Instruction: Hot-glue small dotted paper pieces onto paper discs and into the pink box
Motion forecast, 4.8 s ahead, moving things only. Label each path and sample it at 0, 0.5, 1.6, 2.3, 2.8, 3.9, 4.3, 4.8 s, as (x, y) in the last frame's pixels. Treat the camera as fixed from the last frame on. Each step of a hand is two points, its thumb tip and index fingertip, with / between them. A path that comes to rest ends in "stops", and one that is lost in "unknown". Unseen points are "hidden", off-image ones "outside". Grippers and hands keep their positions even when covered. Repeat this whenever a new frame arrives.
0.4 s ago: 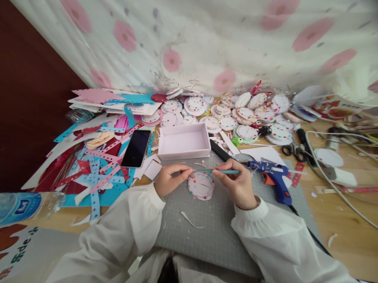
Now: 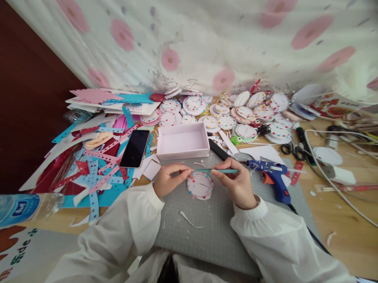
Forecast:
teal tweezers: (216, 171) (223, 169) (225, 170) (223, 168) (227, 170) (233, 169) (205, 196) (175, 181)
dotted paper disc: (200, 186) (200, 186) (200, 186) (200, 186) (200, 186) (199, 175) stops
left hand: (190, 171)/(192, 176) (189, 171)/(193, 171) (185, 165)/(182, 178) (189, 165)/(188, 170) (188, 169)/(187, 170) (198, 189)/(194, 163) (200, 184)/(203, 198) (182, 165)/(178, 181)
right hand: (211, 171)/(219, 171) (217, 169)/(225, 170) (218, 170)/(226, 171) (216, 168)/(224, 170) (220, 169)/(229, 171) (225, 169)/(234, 173) (205, 201)/(202, 209) (265, 183)/(299, 179)

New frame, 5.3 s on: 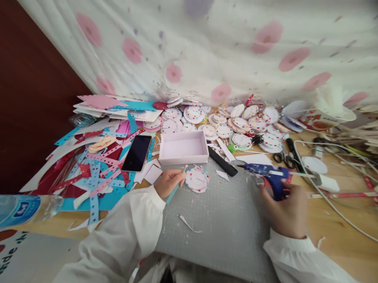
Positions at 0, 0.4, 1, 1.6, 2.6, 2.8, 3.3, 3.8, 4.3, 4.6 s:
teal tweezers: (176, 187) (176, 190) (177, 190) (177, 190) (179, 191) (180, 194) (190, 210) (223, 193) (220, 189) (219, 187)
blue hot glue gun: (273, 175) (238, 161) (226, 166) (225, 167) (274, 176) stops
left hand: (185, 172)/(179, 187) (186, 176)/(179, 190) (188, 179)/(179, 192) (187, 180)/(179, 192) (186, 178)/(183, 192) (188, 179)/(185, 194) (196, 190)/(182, 199) (190, 184)/(190, 177) (201, 197)/(198, 167) (201, 196)/(197, 162)
right hand: (258, 183)/(279, 184) (228, 169)/(245, 168) (220, 176)/(232, 173) (222, 176)/(232, 174) (265, 182)/(284, 183) (240, 190)/(250, 186) (190, 204)/(190, 210) (215, 191)/(219, 193) (212, 187)/(217, 187) (212, 187)/(216, 186)

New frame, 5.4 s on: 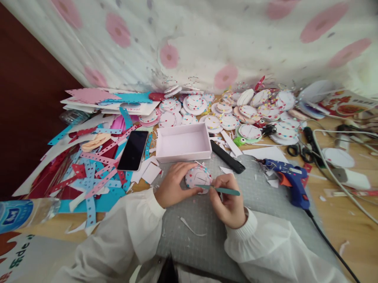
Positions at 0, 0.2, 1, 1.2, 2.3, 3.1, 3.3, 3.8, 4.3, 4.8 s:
teal tweezers: (218, 189) (219, 189) (223, 188) (218, 188) (252, 169) (215, 173) (216, 173) (215, 173) (208, 163) (191, 159)
left hand: (202, 191)/(199, 166) (201, 191)/(199, 167) (202, 191)/(199, 167) (201, 191)/(199, 167) (188, 180)/(190, 179) (173, 173)/(179, 177) (173, 170)/(177, 169) (173, 164)/(172, 161) stops
right hand: (211, 189)/(214, 190) (211, 188)/(216, 190) (215, 187)/(220, 188) (213, 187)/(217, 189) (258, 165)/(259, 168) (213, 176)/(207, 172) (214, 175)/(207, 171) (213, 176)/(207, 170) (206, 164)/(202, 162) (194, 157)/(187, 160)

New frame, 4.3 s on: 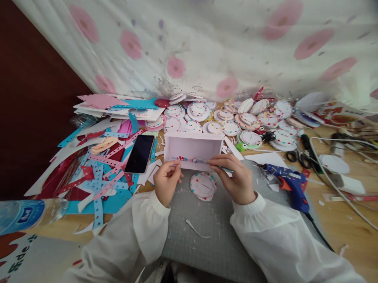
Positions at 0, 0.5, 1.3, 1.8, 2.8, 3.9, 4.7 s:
teal tweezers: (214, 166) (197, 162) (223, 175) stops
left hand: (181, 165)/(180, 164) (181, 165)/(180, 164) (195, 179)/(197, 173) (196, 177)/(197, 177) (196, 180)/(201, 175) (193, 176)/(192, 175) (198, 183)/(199, 183)
right hand: (212, 167)/(209, 165) (200, 161)/(193, 163) (227, 173)/(232, 173) (224, 174)/(228, 175) stops

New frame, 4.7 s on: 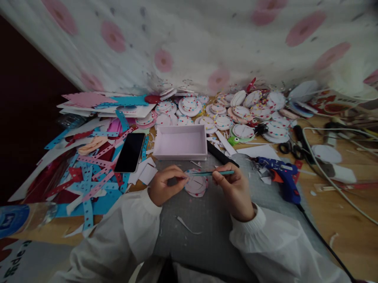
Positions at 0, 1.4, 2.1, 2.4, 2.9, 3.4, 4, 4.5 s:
teal tweezers: (211, 173) (211, 175) (222, 170) (225, 168) stops
left hand: (187, 180)/(188, 180) (187, 183)/(187, 184) (183, 175)/(183, 178) (177, 168)/(179, 164) (180, 171)/(180, 171) (178, 171)/(180, 171) (172, 170)/(177, 177) (174, 168)/(174, 185)
right hand: (213, 171)/(218, 173) (213, 173)/(218, 175) (223, 169)/(229, 172) (228, 166)/(232, 170) (226, 167)/(231, 170) (226, 167)/(231, 170) (226, 167)/(231, 170) (226, 169)/(232, 173)

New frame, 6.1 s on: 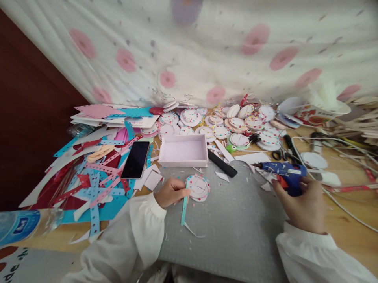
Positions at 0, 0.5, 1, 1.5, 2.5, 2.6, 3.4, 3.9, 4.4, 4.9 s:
teal tweezers: (185, 202) (186, 202) (187, 202) (187, 202) (187, 202) (187, 203) (187, 204) (198, 222) (216, 219) (230, 196)
blue hot glue gun: (288, 173) (224, 169) (224, 170) (224, 171) (224, 172) (224, 172) (285, 175) (287, 182) stops
left hand: (193, 190)/(186, 204) (194, 192)/(179, 202) (195, 193)/(177, 199) (194, 193)/(178, 200) (195, 193)/(178, 201) (195, 193)/(178, 201) (193, 192)/(184, 205) (201, 201)/(188, 216) (206, 201)/(194, 222) (202, 197)/(209, 176)
right hand: (270, 179)/(293, 179) (219, 178)/(230, 171) (221, 179)/(230, 173) (222, 180)/(230, 174) (222, 181)/(231, 175) (223, 181)/(231, 175) (271, 182)/(288, 184) (217, 222)/(221, 220) (214, 214)/(221, 229) (228, 191)/(236, 197)

